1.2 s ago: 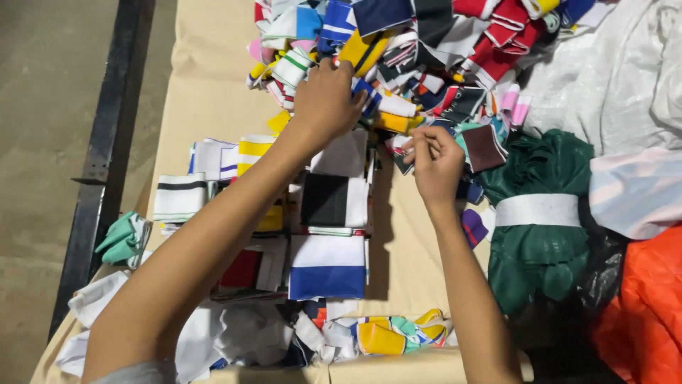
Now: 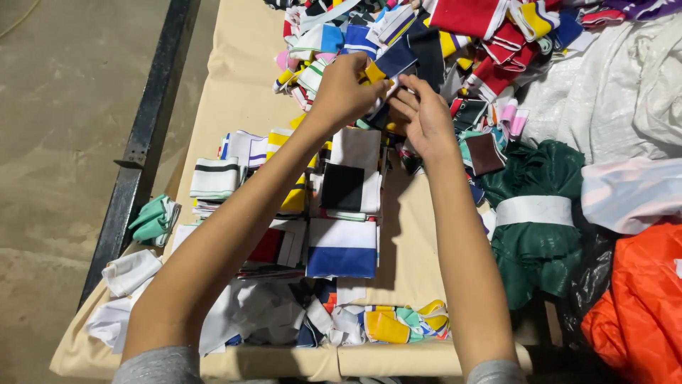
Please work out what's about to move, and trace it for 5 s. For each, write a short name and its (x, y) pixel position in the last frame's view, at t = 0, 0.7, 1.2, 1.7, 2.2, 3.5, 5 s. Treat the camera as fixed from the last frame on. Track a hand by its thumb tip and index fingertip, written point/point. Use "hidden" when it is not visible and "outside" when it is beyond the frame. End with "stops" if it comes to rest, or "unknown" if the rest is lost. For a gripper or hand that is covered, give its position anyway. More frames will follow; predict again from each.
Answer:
yellow fabric cuff with black stripe: (374, 74) (378, 197) (338, 282) (320, 303) (312, 338) (322, 292) (328, 280)
left hand: (389, 82)/(360, 82) (346, 190)/(362, 181) (324, 273)/(325, 271) (302, 307)/(299, 302) (293, 341)/(293, 332) (296, 289)/(300, 283) (327, 288)/(330, 274)
right hand: (411, 78)/(399, 77) (413, 197)/(414, 179) (343, 309)/(342, 311) (337, 316)/(335, 316) (311, 350)/(324, 339) (336, 301)/(331, 301) (354, 295)/(364, 315)

